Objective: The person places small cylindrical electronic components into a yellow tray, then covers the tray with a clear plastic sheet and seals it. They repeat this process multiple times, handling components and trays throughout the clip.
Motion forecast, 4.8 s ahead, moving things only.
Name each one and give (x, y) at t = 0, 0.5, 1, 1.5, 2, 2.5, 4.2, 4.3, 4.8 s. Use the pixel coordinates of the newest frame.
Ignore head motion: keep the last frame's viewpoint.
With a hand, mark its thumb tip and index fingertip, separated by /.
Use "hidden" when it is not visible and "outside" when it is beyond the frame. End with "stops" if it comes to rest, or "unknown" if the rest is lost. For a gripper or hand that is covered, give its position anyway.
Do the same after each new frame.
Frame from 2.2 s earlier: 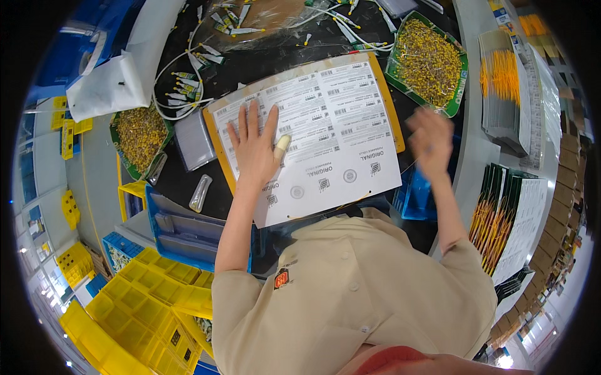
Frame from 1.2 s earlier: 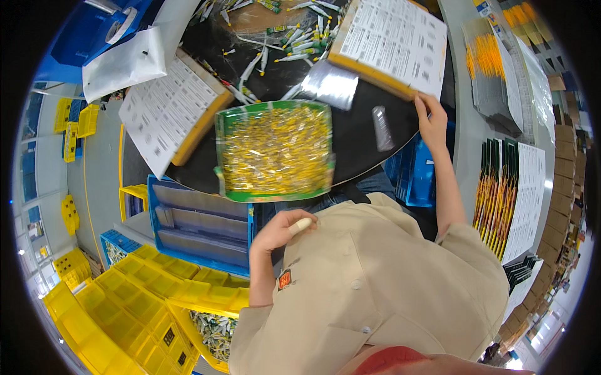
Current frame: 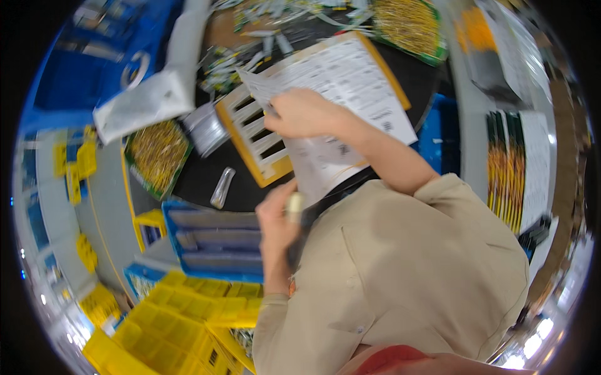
printed card with sealed glue tubes: (333, 112) (542, 160) (531, 139) stops
small stack of clear blisters: hidden (200, 141) (332, 141) (267, 141) (274, 165) (300, 179) (337, 100) (336, 97) (369, 130)
left hand: (296, 196)/(293, 181) (205, 146)/(199, 145) (327, 154)/(327, 141) (264, 130)/(264, 139) (270, 150)/(272, 157) (293, 163)/(292, 170) (342, 90)/(335, 98) (340, 86)/(335, 97) (365, 113)/(358, 118)
right hand: (266, 122)/(283, 111) (557, 218)/(555, 212) (395, 132)/(385, 115) (256, 97)/(251, 90) (281, 150)/(274, 141) (286, 146)/(284, 139) (348, 65)/(343, 57) (353, 78)/(346, 71) (361, 85)/(355, 75)

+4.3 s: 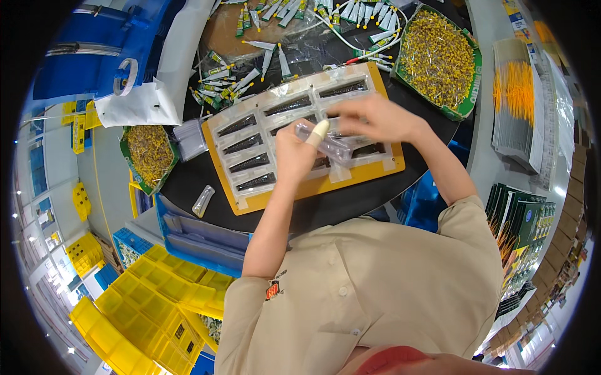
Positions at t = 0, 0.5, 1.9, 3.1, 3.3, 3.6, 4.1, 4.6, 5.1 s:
small stack of clear blisters: (325, 142) (351, 185) (186, 143) hidden hidden hidden hidden hidden hidden
glue tube with yellow cap: hidden hidden (208, 101) (245, 144) stops
glue tube with yellow cap: hidden hidden (331, 62) (345, 88) stops
glue tube with yellow cap: hidden hidden hidden (223, 84) (230, 77) (247, 158) (249, 164) stops
glue tube with yellow cap: hidden hidden hidden hidden hidden (241, 172) (253, 183) stops
glue tube with yellow cap: hidden hidden (264, 40) (264, 40) (255, 39) (280, 109) (289, 106) stops
glue tube with yellow cap: hidden hidden hidden hidden hidden hidden hidden (228, 81) (293, 126)
glue tube with yellow cap: hidden hidden hidden hidden hidden hidden hidden (205, 106) (312, 165)
left hand: (332, 132)/(325, 140) (352, 167)/(345, 167) (215, 111)/(206, 104) (221, 89)/(221, 81) (239, 89)/(237, 78) (245, 162)/(244, 154) (219, 116)/(225, 107) (219, 115)/(224, 102) (308, 176)/(309, 159)
right hand: (349, 125)/(344, 114) (356, 134)/(354, 120) (316, 68)/(321, 62) (244, 118)/(242, 114) (250, 48)/(245, 43) (262, 123)/(257, 115) (244, 91)/(238, 90) (247, 79)/(237, 73) (302, 105)/(289, 105)

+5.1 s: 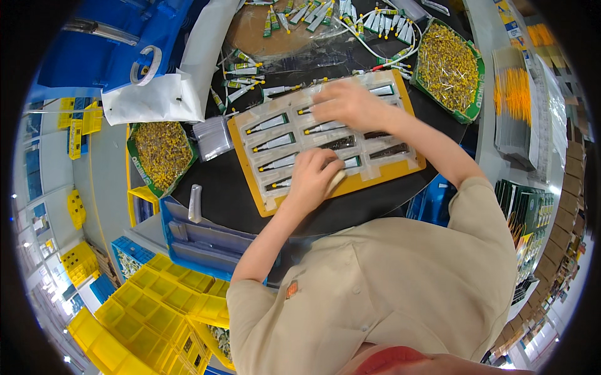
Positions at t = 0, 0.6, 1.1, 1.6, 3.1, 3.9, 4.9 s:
glue tube with yellow cap: hidden (242, 85) (339, 143) (331, 146) stops
glue tube with yellow cap: hidden (372, 74) (375, 113) stops
glue tube with yellow cap: hidden hidden (380, 21) (386, 128) hidden hidden (383, 132)
glue tube with yellow cap: hidden hidden hidden (277, 17) (390, 151) stops
bunch of yellow-headed pins: hidden hidden hidden hidden (454, 69) (448, 64) (265, 128)
left hand: (335, 177)/(338, 159) (242, 90)/(240, 80) (334, 150)/(333, 145) (283, 25)/(275, 19) (453, 73)/(457, 57) (468, 85)/(453, 47) (264, 138)/(266, 128)
right hand: (331, 107)/(319, 106) (373, 75)/(365, 67) (380, 28)/(375, 23) (386, 124)/(385, 117) (457, 74)/(454, 66) (466, 67)/(463, 62) (332, 105)/(330, 102)

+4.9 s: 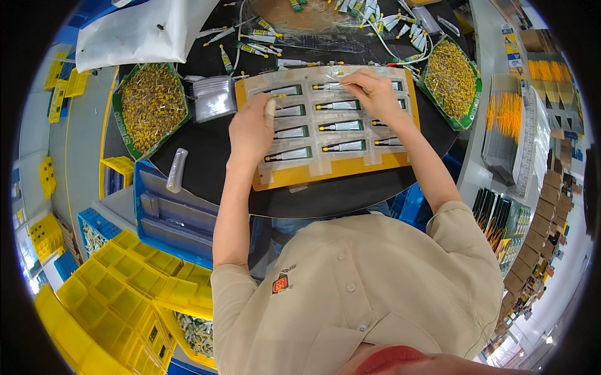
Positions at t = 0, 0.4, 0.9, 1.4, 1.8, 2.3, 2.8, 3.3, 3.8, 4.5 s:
bunch of yellow-headed pins: (274, 97) (280, 81) (335, 85) (324, 89) (339, 135) (270, 174) (290, 128) (279, 154) hidden hidden
left hand: (271, 107)/(275, 98) (275, 91)/(279, 80) (327, 95)/(332, 86) (321, 97)/(329, 93) (334, 145)/(337, 143) (272, 175)/(272, 174) (287, 143)/(294, 135) (276, 166)/(285, 148) (276, 156)/(278, 135) (298, 143)/(283, 114)
right hand: (346, 88)/(344, 84) (375, 87)/(374, 82) (397, 104)/(397, 100) (398, 93)/(397, 86) (373, 139)/(367, 127) (328, 137)/(325, 131) (299, 103)/(294, 95) (355, 124)/(350, 116) (353, 102)/(348, 94) (401, 115)/(404, 113)

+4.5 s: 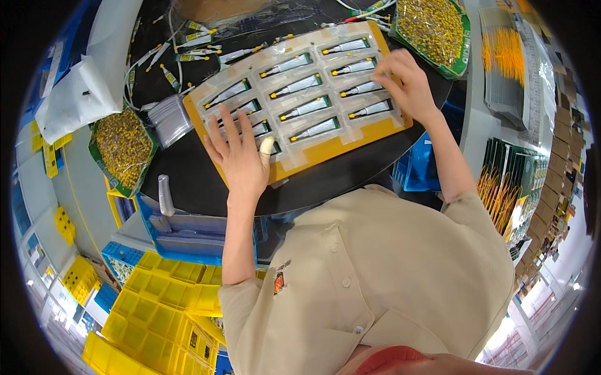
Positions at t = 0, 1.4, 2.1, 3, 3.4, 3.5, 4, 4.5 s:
printed backing card: hidden hidden (509, 78) (330, 99) (308, 122) (307, 123) (290, 129) (266, 144)
left hand: (267, 137)/(242, 112) (327, 149)/(326, 116) (330, 167)/(309, 134) (158, 144)/(133, 124) (272, 110)/(252, 82) (272, 110)/(250, 83) (267, 114)/(230, 96) (240, 179)/(225, 198)
right hand: (374, 76)/(377, 73) (368, 64)/(369, 59) (485, 31)/(493, 25) (425, 150)/(412, 144) (363, 176)/(347, 170) (368, 176)/(351, 163) (355, 126)/(343, 100) (204, 204)/(194, 190)

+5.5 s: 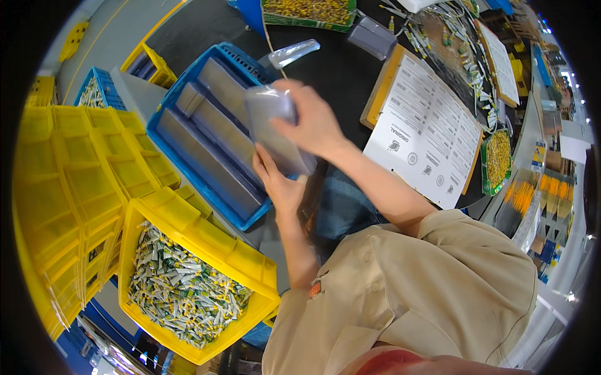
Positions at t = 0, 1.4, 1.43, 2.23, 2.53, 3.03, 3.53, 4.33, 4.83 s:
round black turntable: (423, 75) (431, 87) (428, 88) (425, 74) (420, 68) stops
green box of yellow pins: (497, 161) (453, 175) (447, 172) (313, 13) stops
long stack of clear blisters: (280, 131) outside outside hidden hidden hidden hidden hidden hidden
long stack of clear blisters: hidden hidden hidden hidden hidden hidden (251, 108) (245, 99) (271, 91)
short stack of clear blisters: hidden (501, 150) (501, 150) (501, 150) (376, 49) (374, 47) (384, 46) stops
clear plastic blister: hidden (506, 182) (506, 182) (313, 125) (309, 116) (319, 73) (323, 64) stops
left hand: (304, 165)/(260, 142) (393, 236)/(397, 226) (389, 236)/(393, 225) (273, 87)/(279, 86) (273, 76)/(275, 74) (324, 80)/(328, 61) (261, 117)/(265, 117) (253, 124)/(264, 122) (266, 127)/(271, 122)
right hand: (280, 123)/(281, 89) (414, 230)/(408, 227) (425, 222)/(420, 218) (335, 130)/(336, 124) (369, 65)/(379, 35) (376, 59)/(381, 36) (249, 109)/(244, 92) (233, 78)/(232, 65) (282, 61)/(282, 46)

